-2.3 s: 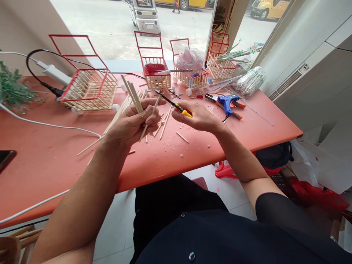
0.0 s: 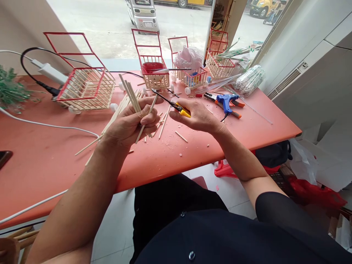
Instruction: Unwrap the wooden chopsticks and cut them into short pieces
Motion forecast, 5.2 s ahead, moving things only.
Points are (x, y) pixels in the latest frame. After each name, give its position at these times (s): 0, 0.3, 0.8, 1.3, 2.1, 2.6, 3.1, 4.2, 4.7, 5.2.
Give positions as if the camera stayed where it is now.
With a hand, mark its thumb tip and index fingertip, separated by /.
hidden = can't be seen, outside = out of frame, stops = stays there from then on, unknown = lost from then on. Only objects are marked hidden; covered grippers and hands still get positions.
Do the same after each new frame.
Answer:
yellow-handled wire cutters: (175, 106) (176, 107) (184, 89) (182, 91) (183, 91) (184, 91) (183, 92) (182, 96) (178, 96) (170, 89)
bundle of cut wooden chopsticks: (134, 100) (134, 101) (141, 104) (151, 111) (149, 108) (165, 114) (157, 111) (162, 112) stops
left hand: (154, 106)/(160, 102) (156, 102)/(159, 104) (162, 107)/(159, 110) (169, 105)/(161, 113) (159, 94)/(159, 102) (175, 118)/(173, 122) (172, 117)/(169, 116) (176, 120)/(173, 117) stops
right hand: (164, 113)/(183, 114) (164, 114)/(184, 115) (177, 89)/(183, 107) (175, 93)/(186, 107) (174, 95)/(185, 106) (174, 94)/(186, 106) (173, 95)/(186, 106) (170, 98)/(186, 107) (170, 104)/(185, 104) (175, 100)/(179, 94)

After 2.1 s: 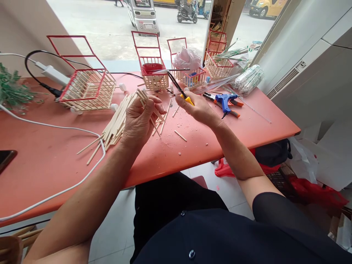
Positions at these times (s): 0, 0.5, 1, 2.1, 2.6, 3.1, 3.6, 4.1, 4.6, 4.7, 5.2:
yellow-handled wire cutters: (181, 91) (182, 91) (182, 91) (181, 95) (177, 96) (169, 89) (175, 90) (172, 100) (173, 114) (172, 114) (172, 91)
bundle of cut wooden chopsticks: (149, 108) (164, 114) (157, 111) (161, 111) (162, 112) (162, 112) (162, 113) (162, 113) (171, 125) (171, 126) (166, 113)
left hand: (158, 93)/(158, 102) (174, 118)/(173, 121) (170, 116)/(168, 115) (175, 119)/(172, 116) (175, 121)/(173, 118) (175, 122)/(173, 118) (175, 121)/(173, 119) (174, 117)/(175, 118) (183, 126)/(181, 132) (183, 126)/(180, 133) (177, 117)/(179, 123)
right hand: (172, 94)/(184, 106) (173, 94)/(185, 105) (172, 95)/(185, 106) (169, 97)/(184, 107) (168, 104)/(184, 104) (173, 100)/(177, 94) (175, 98)/(182, 94) (162, 107)/(170, 106) (169, 118)/(173, 118) (169, 117)/(174, 117) (159, 97)/(168, 100)

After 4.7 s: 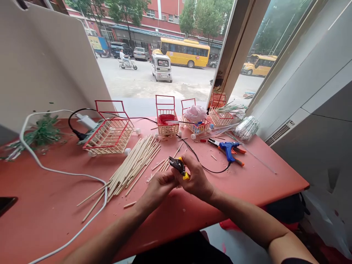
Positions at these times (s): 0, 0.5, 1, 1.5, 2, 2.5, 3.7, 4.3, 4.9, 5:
yellow-handled wire cutters: (179, 166) (181, 147) (176, 171) (181, 159) (182, 161) (176, 167) (181, 150) (181, 147) (175, 159) (175, 158)
bundle of cut wooden chopsticks: (177, 179) (174, 168) (168, 170) (171, 166) (171, 166) (168, 170) (169, 174) (168, 171) (167, 168) (167, 167)
left hand: (189, 181)/(185, 185) (185, 176)/(184, 175) (175, 172)/(170, 179) (177, 168)/(172, 178) (177, 169)/(173, 176) (176, 169)/(169, 179) (177, 170)/(178, 175) (176, 170)/(179, 172) (175, 167)/(173, 172) (175, 167)/(173, 173)
right hand: (176, 170)/(181, 170) (170, 153)/(176, 154) (175, 171)/(170, 168) (169, 161)/(174, 164) (168, 163)/(174, 164) (175, 170)/(172, 168) (167, 159)/(175, 160) (163, 154)/(175, 155) (166, 160)/(169, 160) (167, 159)/(169, 160)

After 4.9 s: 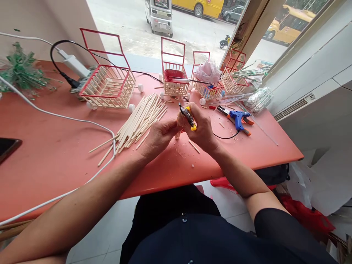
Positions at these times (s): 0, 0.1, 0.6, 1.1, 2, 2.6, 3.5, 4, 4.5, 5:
yellow-handled wire cutters: (189, 118) (189, 117) (192, 110) (205, 117) (207, 126) (206, 125) (206, 127) (207, 128) stops
bundle of cut wooden chopsticks: (179, 126) (180, 126) (180, 129) (183, 134) (186, 142) stops
left hand: (189, 125)/(184, 132) (189, 126)/(184, 133) (191, 126)/(188, 134) (191, 133)/(191, 138) (193, 142)/(193, 147) (192, 141)/(192, 146) (194, 144)/(193, 147) (195, 145)/(193, 148) (197, 147)/(193, 151) (194, 144)/(192, 148)
right hand: (179, 118)/(183, 118) (180, 117)/(183, 119) (178, 115)/(185, 118) (198, 124)/(201, 126) (203, 133)/(209, 135) (201, 132)/(213, 130) (203, 133)/(213, 128) (203, 135)/(212, 131) (203, 141)/(208, 141) (201, 138)/(215, 136)

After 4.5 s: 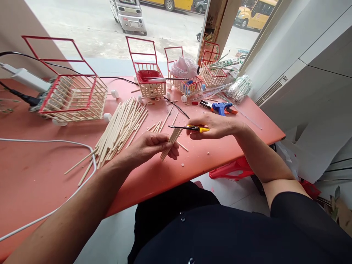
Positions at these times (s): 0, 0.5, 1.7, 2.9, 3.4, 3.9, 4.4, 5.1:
yellow-handled wire cutters: (193, 128) (191, 127) (205, 105) (177, 118) (177, 120) stops
bundle of cut wooden chopsticks: (171, 143) (169, 143) (153, 135) (143, 126) (142, 124) stops
single wooden chopstick piece: hidden hidden (186, 109) (154, 131) (153, 134) stops
left hand: (180, 145)/(179, 150) (177, 143)/(178, 147) (168, 138)/(160, 139) (161, 124)/(163, 118) (162, 127)/(164, 118) (162, 127)/(166, 119) (163, 128)/(166, 119) (164, 129)/(166, 120)
right hand: (187, 138)/(193, 137) (186, 135)/(199, 131) (196, 113)/(205, 119) (166, 123)/(180, 126) (167, 126)/(178, 129) (167, 126)/(177, 129) (168, 127)/(178, 129) (167, 129)/(179, 131)

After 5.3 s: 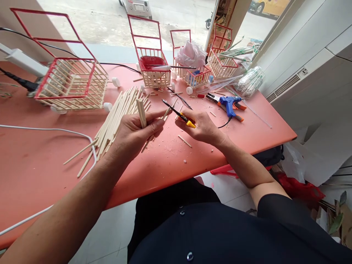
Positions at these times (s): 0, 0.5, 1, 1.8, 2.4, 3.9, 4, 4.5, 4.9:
right hand: (170, 122)/(186, 126) (171, 120)/(188, 123) (173, 120)/(183, 119) (177, 121)/(188, 122) (179, 118)/(180, 111) (171, 124)/(180, 129) (171, 124)/(179, 127) (171, 122)/(178, 126) (171, 123)/(184, 126)

